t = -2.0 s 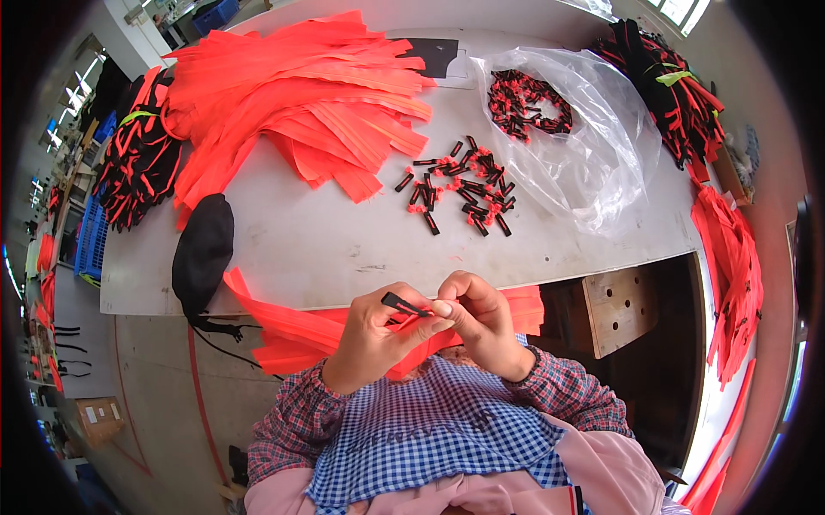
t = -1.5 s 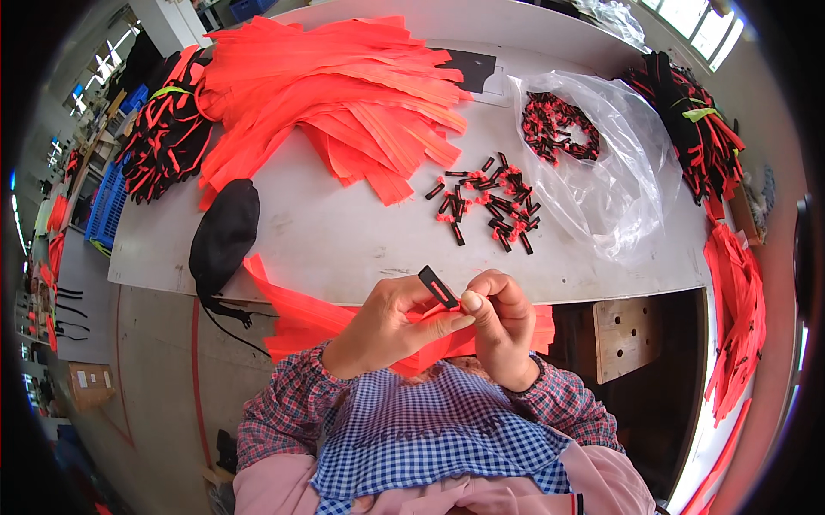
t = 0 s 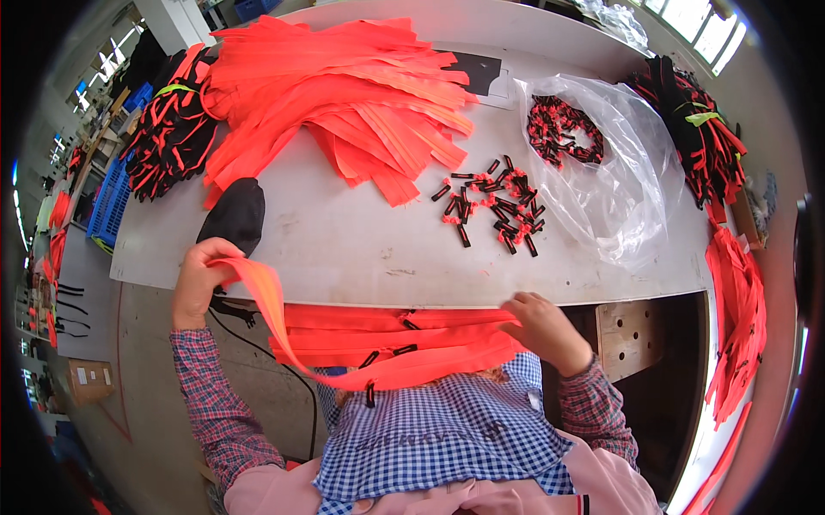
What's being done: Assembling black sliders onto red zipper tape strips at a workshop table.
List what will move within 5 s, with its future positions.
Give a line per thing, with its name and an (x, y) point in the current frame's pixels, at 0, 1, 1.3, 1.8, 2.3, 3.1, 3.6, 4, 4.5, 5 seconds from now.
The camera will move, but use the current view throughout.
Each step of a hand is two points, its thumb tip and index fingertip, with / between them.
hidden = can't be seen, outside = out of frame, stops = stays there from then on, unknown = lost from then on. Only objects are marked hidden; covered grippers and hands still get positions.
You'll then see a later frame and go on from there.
red zipper tape strip: (355, 379) (382, 359) (396, 362) (333, 313) (419, 300) (411, 308) (421, 331) (409, 338) (421, 339) (423, 344)
black zipper slider: (370, 393) hidden hidden (348, 286) hidden hidden hidden hidden hidden hidden
black zipper slider: (462, 234) (462, 234) (462, 234) (453, 221) (452, 298) (445, 306) (414, 328) (433, 339) (413, 350) (415, 353)
left hand: (239, 262)/(238, 256) (400, 310)/(406, 293) (415, 319)/(424, 310) (129, 284)/(121, 265) (422, 289)/(421, 277) (425, 303)/(427, 280) (410, 304)/(424, 279) (423, 317)/(436, 292) (412, 324)/(423, 305) (416, 332)/(426, 321)
right hand: (502, 328)/(506, 310) (417, 309)/(412, 313) (434, 292)/(427, 305) (452, 222)/(457, 215) (459, 285)/(449, 274) (458, 283)/(451, 273) (437, 313)/(433, 311) (438, 310)/(439, 313) (431, 334)/(434, 315) (434, 346)/(437, 327)

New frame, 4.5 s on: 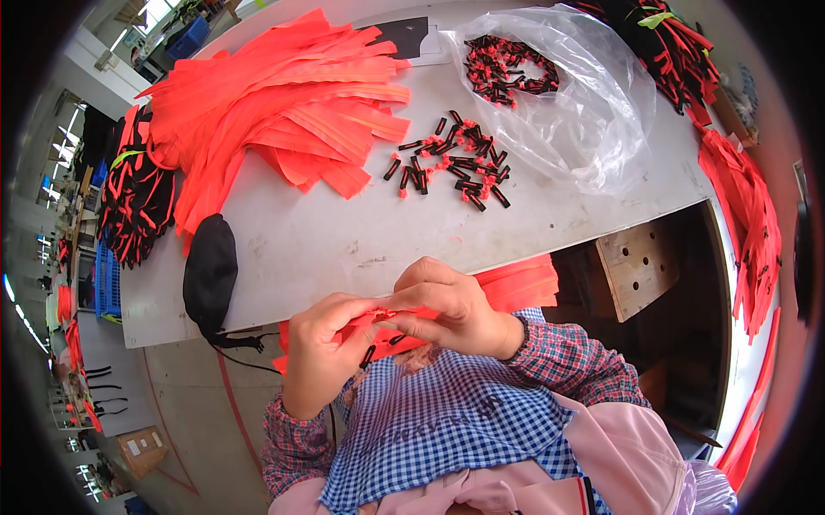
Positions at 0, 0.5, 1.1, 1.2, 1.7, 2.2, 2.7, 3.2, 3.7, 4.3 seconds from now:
red zipper tape strip: (384, 335) (386, 339) (387, 342) (385, 341) (367, 371) (303, 397) (296, 400) (339, 427) (330, 392) (294, 404)
black zipper slider: (370, 351) (371, 355) (387, 327) (367, 358) (370, 347) (375, 328) (353, 358) (395, 375) (366, 323) (326, 333)
left hand: (374, 321)/(378, 299) (380, 327)/(385, 314) (389, 326)/(390, 313) (390, 321)/(392, 307) (413, 319)/(396, 310) (340, 306)/(340, 289) (369, 303)/(354, 291) (408, 336)/(388, 319) (347, 283)/(323, 251) (304, 278)/(307, 252)
right hand: (393, 327)/(389, 308) (397, 339)/(392, 320) (397, 336)/(397, 325) (398, 326)/(398, 317) (421, 294)/(429, 299) (387, 229)/(380, 183) (386, 252)/(377, 239) (407, 149)/(416, 178) (414, 210)/(396, 203) (378, 228)/(362, 219)

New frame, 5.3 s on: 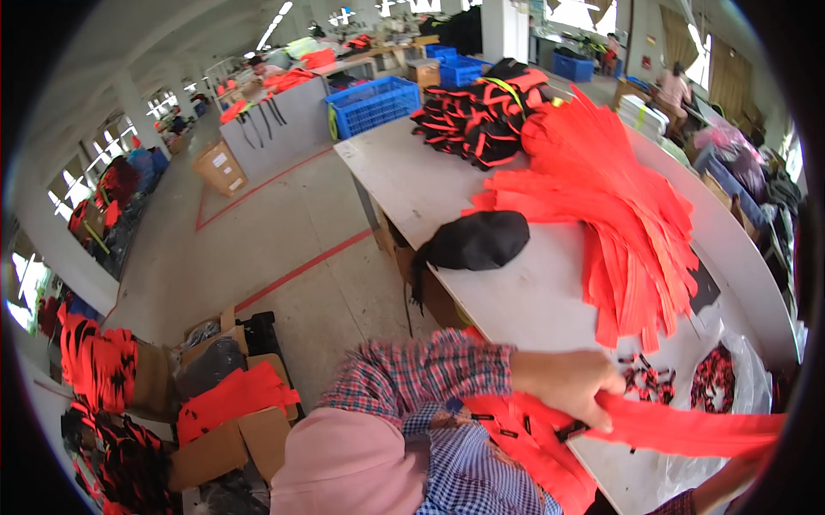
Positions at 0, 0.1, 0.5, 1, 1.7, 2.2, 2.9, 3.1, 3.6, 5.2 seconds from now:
red zipper tape strip: (632, 422) (636, 391) (588, 434) (621, 453) stops
black zipper slider: (526, 424) (536, 418) (509, 444) stops
black zipper slider: (571, 430) (568, 411) (514, 448) stops
red zipper tape strip: hidden hidden hidden hidden hidden (581, 333) (543, 386) (539, 384) (549, 370) (569, 375)
left hand: (600, 431)/(596, 407) (601, 412)/(599, 388) (509, 419)/(521, 407) (518, 407)/(542, 391) (589, 282)/(593, 277) (585, 387)/(588, 380) (543, 293)/(549, 264) (501, 262)/(513, 241) (589, 426)/(599, 411) (577, 413)/(585, 404)

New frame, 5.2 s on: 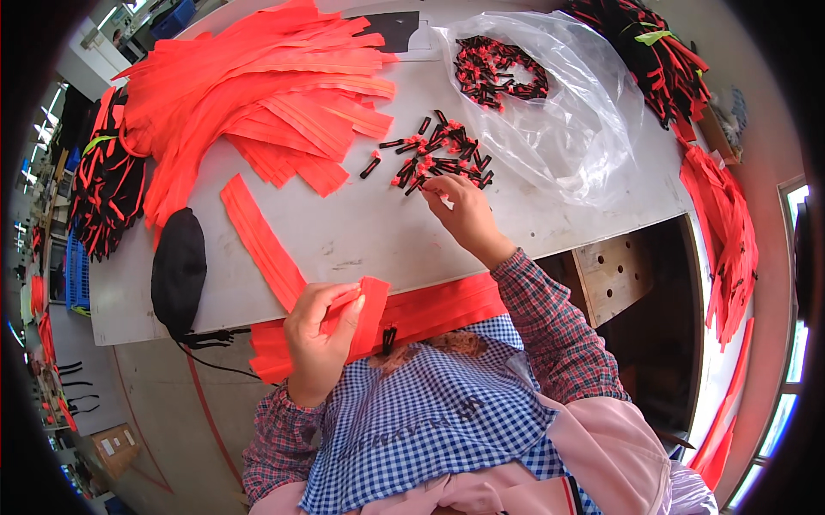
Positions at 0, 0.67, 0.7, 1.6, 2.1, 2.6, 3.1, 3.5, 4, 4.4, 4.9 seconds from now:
red zipper tape strip: (299, 299) (298, 297) (298, 297) (302, 298) (304, 290) (308, 293) (308, 288) (307, 291) (306, 301) (310, 297) (318, 299)
black zipper slider: (416, 184) (391, 302) (391, 302) (400, 302) (388, 300) (380, 314) (378, 309) (376, 327) (379, 330) (379, 339) (383, 346)
left hand: (359, 302)/(352, 288) (372, 297)/(369, 282) (372, 298)/(369, 282) (381, 307)/(378, 292) (375, 298)/(373, 271) (369, 307)/(373, 276) (375, 307)/(377, 279) (381, 320)/(375, 286) (373, 330)/(375, 317) (382, 335)/(382, 322) (390, 341)/(389, 328)
right hand: (428, 195)/(430, 186) (399, 282)/(378, 278) (398, 284)/(377, 280) (404, 284)/(386, 283) (395, 284)/(384, 276) (391, 306)/(398, 307) (392, 291)/(390, 296) (389, 320)/(379, 305) (388, 343)/(385, 319) (388, 351)/(385, 324) (393, 361)/(388, 332)

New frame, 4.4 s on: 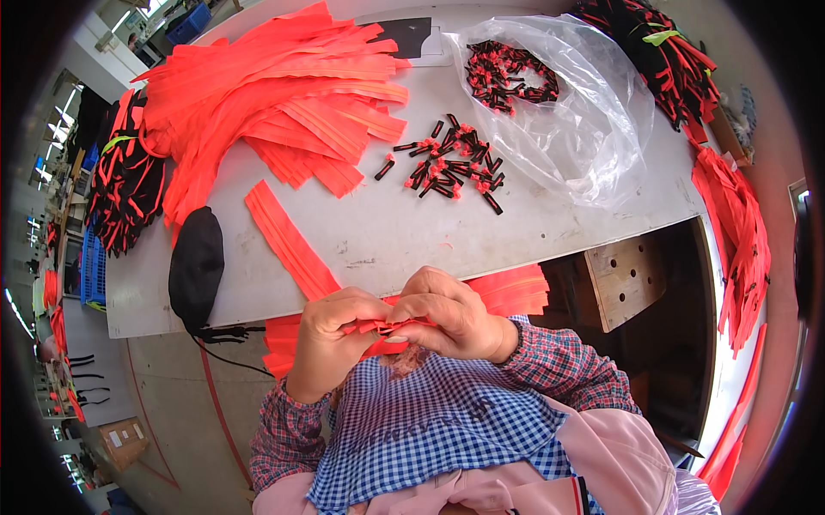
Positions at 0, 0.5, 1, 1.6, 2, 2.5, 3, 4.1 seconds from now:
red zipper tape strip: (322, 288) (329, 290) (328, 291) (329, 289) (330, 293) (332, 293) (334, 295) (331, 313)
black zipper slider: (387, 331) (390, 338) (392, 340) (395, 326) (395, 337) (402, 337) (402, 340) (407, 327)
left hand: (390, 328)/(390, 315) (398, 334)/(396, 320) (393, 331)/(396, 314) (392, 325)/(395, 308) (397, 332)/(402, 316) (403, 331)/(404, 316) stops
right hand: (395, 343)/(393, 316) (399, 352)/(395, 323) (408, 340)/(407, 315) (403, 334)/(404, 310) (408, 348)/(404, 322) (409, 343)/(406, 320) (412, 349)/(408, 325) (407, 315)/(414, 312)

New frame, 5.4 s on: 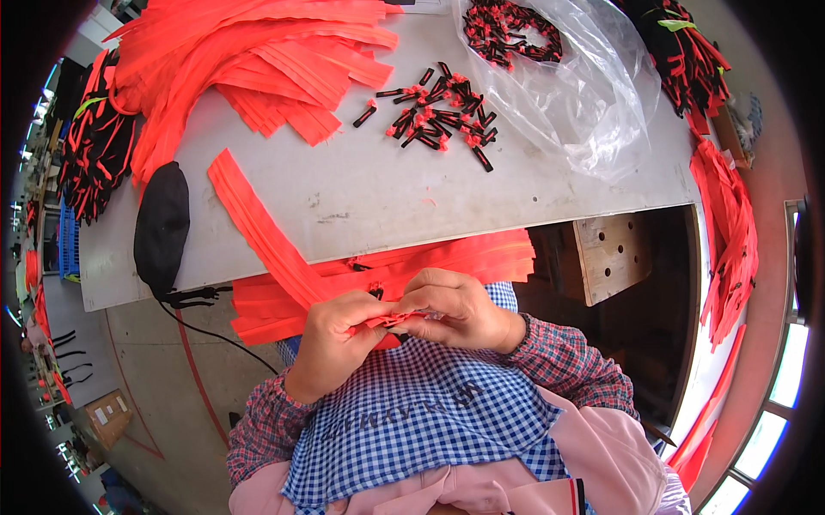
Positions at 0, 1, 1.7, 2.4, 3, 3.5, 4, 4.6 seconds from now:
red zipper tape strip: (307, 288) (310, 289) (309, 292) (306, 299) (306, 300) (316, 303) (294, 301) (344, 332)
black zipper slider: (397, 328) (403, 322) (400, 316) (394, 266) (398, 264) (402, 260) (404, 278) (355, 286)
left hand: (386, 324)/(396, 305) (393, 318)/(401, 301) (394, 307)/(403, 289) (389, 266)/(397, 261) (391, 262)/(400, 255) (393, 255)/(402, 246) (390, 268)/(394, 261) (361, 256)/(362, 253)
right hand: (404, 333)/(401, 313) (405, 323)/(402, 304) (403, 313)/(407, 298) (402, 261)/(393, 266) (407, 258)/(398, 266) (409, 250)/(402, 254) (407, 273)/(404, 266) (371, 247)/(370, 244)

